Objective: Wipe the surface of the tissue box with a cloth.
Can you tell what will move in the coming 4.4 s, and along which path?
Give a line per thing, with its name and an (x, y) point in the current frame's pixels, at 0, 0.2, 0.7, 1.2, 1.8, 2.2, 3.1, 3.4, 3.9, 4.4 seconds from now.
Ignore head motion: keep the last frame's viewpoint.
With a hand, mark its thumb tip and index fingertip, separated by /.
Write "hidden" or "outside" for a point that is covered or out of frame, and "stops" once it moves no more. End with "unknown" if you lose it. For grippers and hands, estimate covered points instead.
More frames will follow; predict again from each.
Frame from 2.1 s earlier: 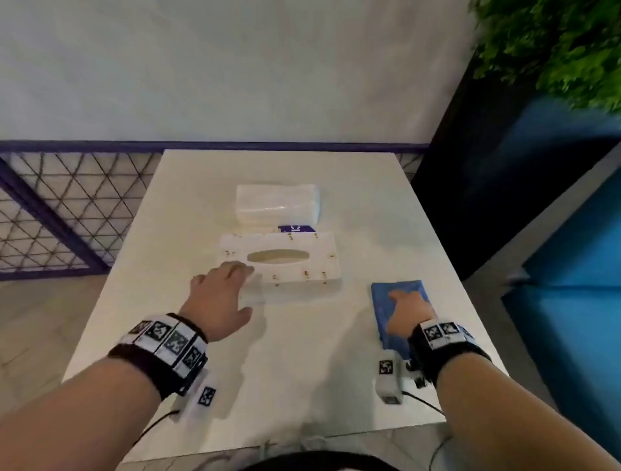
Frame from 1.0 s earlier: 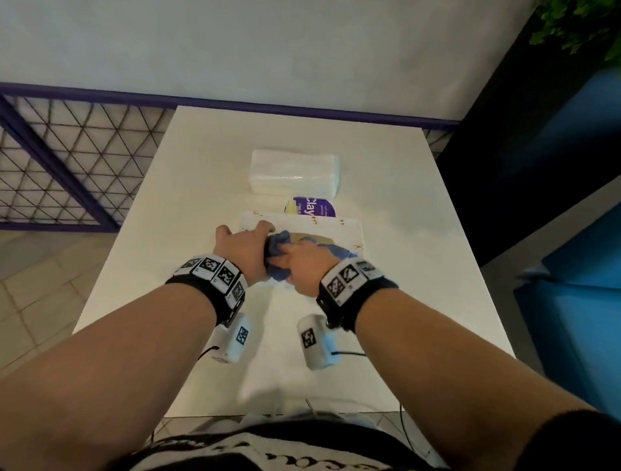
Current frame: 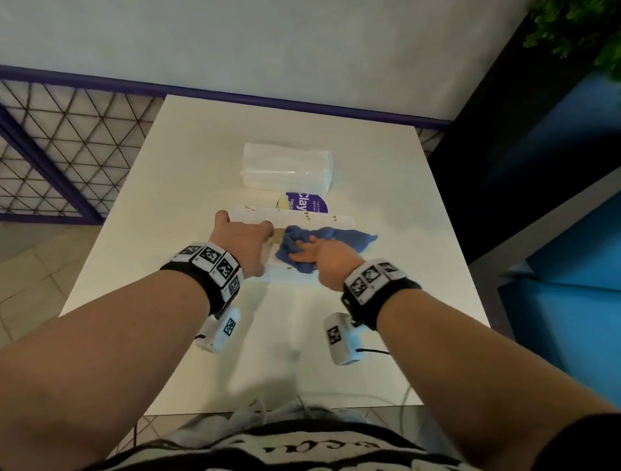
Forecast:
white tissue box: (283, 238) (287, 237) (293, 246) (294, 243) (292, 244) (293, 248) (271, 240) (289, 249) (285, 247) (283, 248)
blue cloth: (318, 242) (325, 243) (338, 185) (328, 223) (316, 243) (323, 244) (350, 240) (338, 240) (302, 209) (299, 224)
left hand: (261, 263)/(266, 237) (262, 266)/(270, 245) (264, 260)/(283, 249) (265, 256)/(286, 249) (268, 258)/(283, 244) (264, 261)/(284, 242) (305, 294)/(288, 265) (283, 297)/(291, 251) (284, 287)/(271, 235) (283, 287)/(273, 231)
right hand: (283, 301)/(292, 257) (333, 268)/(304, 256) (345, 189)/(332, 172) (325, 252)/(321, 224) (328, 260)/(312, 250) (337, 257)/(319, 249) (353, 230)/(341, 221) (342, 226)/(328, 217) (302, 237)/(299, 206) (297, 252)/(292, 221)

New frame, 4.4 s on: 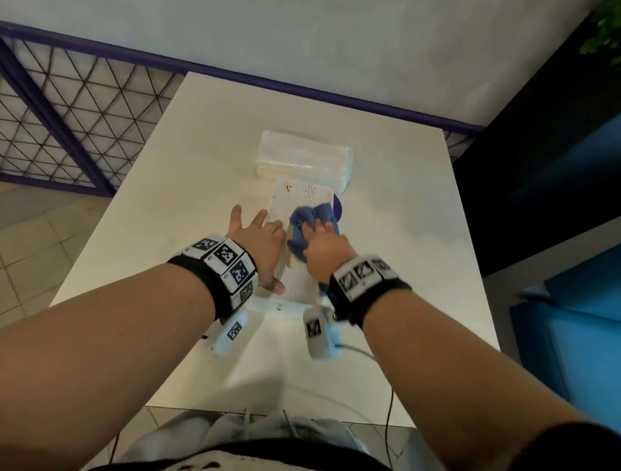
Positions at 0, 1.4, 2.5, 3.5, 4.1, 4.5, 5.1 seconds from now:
white tissue box: (292, 248) (283, 256) (277, 261) (266, 260) (269, 264) (270, 267) (268, 261)
blue cloth: (310, 223) (339, 222) (315, 227) (282, 212) (274, 216) (286, 211) (322, 200)
left hand: (287, 288)/(283, 228) (269, 288)/(264, 226) (266, 288)/(266, 226) (263, 289)/(253, 227) (263, 289)/(252, 226) (263, 290)/(251, 227) (247, 299)/(216, 218)
right hand: (306, 253)/(304, 219) (349, 203)/(349, 199) (309, 250)/(316, 219) (281, 246)/(277, 211) (281, 244)/(267, 218) (283, 240)/(281, 216) (339, 193)/(332, 183)

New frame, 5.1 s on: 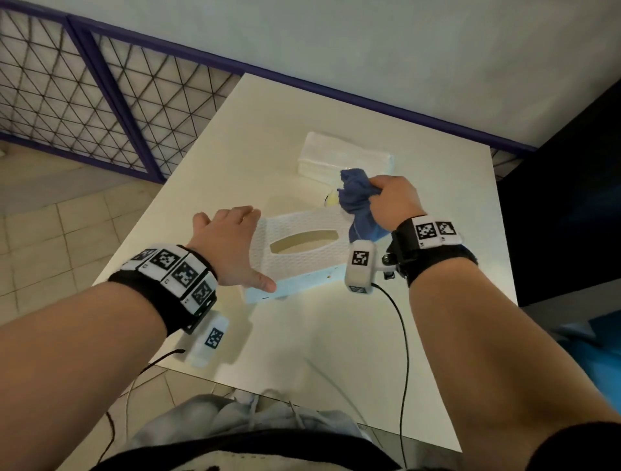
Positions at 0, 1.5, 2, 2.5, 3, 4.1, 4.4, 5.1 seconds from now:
white tissue box: (301, 253) (278, 253) (288, 261) (287, 254) (273, 257) (297, 251) (307, 252) (326, 210)
blue cloth: (359, 202) (297, 248) (290, 224) (317, 212) (276, 228) (344, 215) (398, 242) (382, 237)
left hand: (278, 285)/(257, 206) (261, 288)/(236, 210) (274, 283)/(260, 211) (273, 285)/(256, 208) (257, 289)/(238, 208) (258, 292)/(246, 233) (277, 278)/(277, 228) (309, 199)/(317, 179)
right hand: (376, 196)/(370, 186) (310, 260)/(293, 258) (290, 250)/(272, 223) (309, 244)/(304, 210) (281, 219)/(263, 210) (342, 240)/(339, 213) (399, 229)/(403, 233) (389, 235)/(386, 214)

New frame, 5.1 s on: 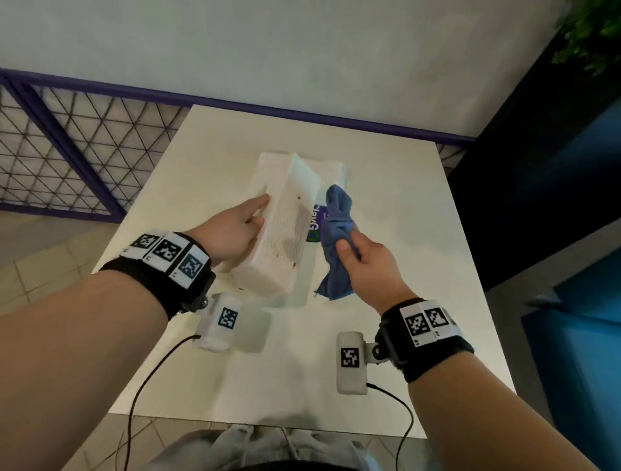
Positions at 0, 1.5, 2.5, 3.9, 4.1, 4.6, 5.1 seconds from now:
white tissue box: (280, 225) (284, 252) (281, 267) (270, 233) (253, 231) (265, 237) (269, 244)
blue cloth: (336, 243) (315, 189) (323, 213) (306, 202) (296, 204) (291, 191) (319, 237)
left hand: (261, 217)/(267, 197) (270, 224)/(280, 207) (264, 251)/(280, 226) (260, 256)/(247, 211) (261, 248)/(248, 202) (253, 245)/(247, 205) (251, 265)/(256, 215)
right hand: (340, 240)/(337, 220) (302, 198)/(306, 171) (312, 185)/(320, 185) (296, 188)/(302, 172) (268, 207)/(288, 174) (265, 195)/(272, 169) (306, 194)/(304, 197)

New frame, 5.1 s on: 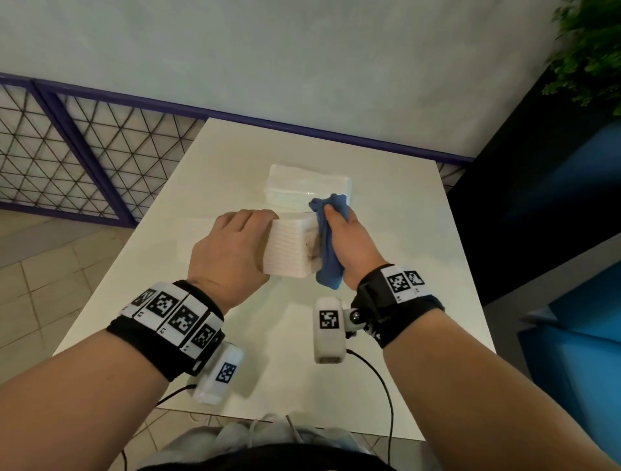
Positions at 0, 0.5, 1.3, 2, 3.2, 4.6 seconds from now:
white tissue box: (283, 247) (291, 243) (337, 212) (282, 243) (267, 235) (272, 248)
blue cloth: (329, 243) (318, 246) (281, 203) (318, 223) (297, 210) (321, 241)
left hand: (266, 266)/(272, 220) (296, 296)/(296, 216) (260, 259)/(241, 208) (251, 276)/(239, 231) (279, 259)/(259, 204) (243, 272)/(231, 217)
right hand: (319, 202)/(316, 206) (314, 219)/(309, 229) (242, 207)/(249, 172) (304, 220)/(315, 203) (277, 203)/(291, 189) (317, 271)/(311, 214)

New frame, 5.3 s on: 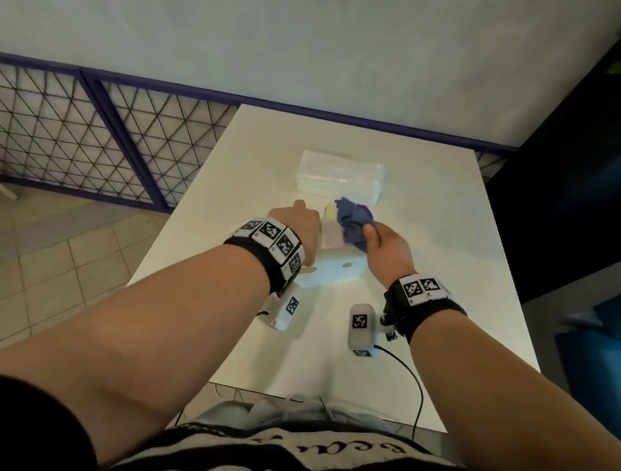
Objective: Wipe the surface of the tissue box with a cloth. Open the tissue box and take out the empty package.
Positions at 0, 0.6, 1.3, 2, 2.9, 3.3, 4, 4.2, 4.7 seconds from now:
white tissue box: (330, 248) (323, 208) (314, 211) (313, 251) (317, 246) (305, 235) (319, 233) stops
blue cloth: (353, 223) (378, 207) (361, 190) (409, 318) (393, 328) stops
left hand: (303, 260)/(306, 231) (297, 244)/(290, 196) (298, 241)/(289, 191) (300, 279)/(322, 245) (298, 281)/(301, 264) (299, 258)/(292, 251) (308, 252)/(299, 221) (308, 247)/(298, 218) (307, 248)/(297, 214)
right hand: (369, 225)/(365, 226) (372, 198)/(373, 190) (352, 182)/(344, 166) (403, 324)/(399, 290) (322, 279)/(315, 245) (308, 232)/(320, 211) (322, 237)/(322, 212) (324, 234)/(322, 211) (328, 237)/(323, 216)

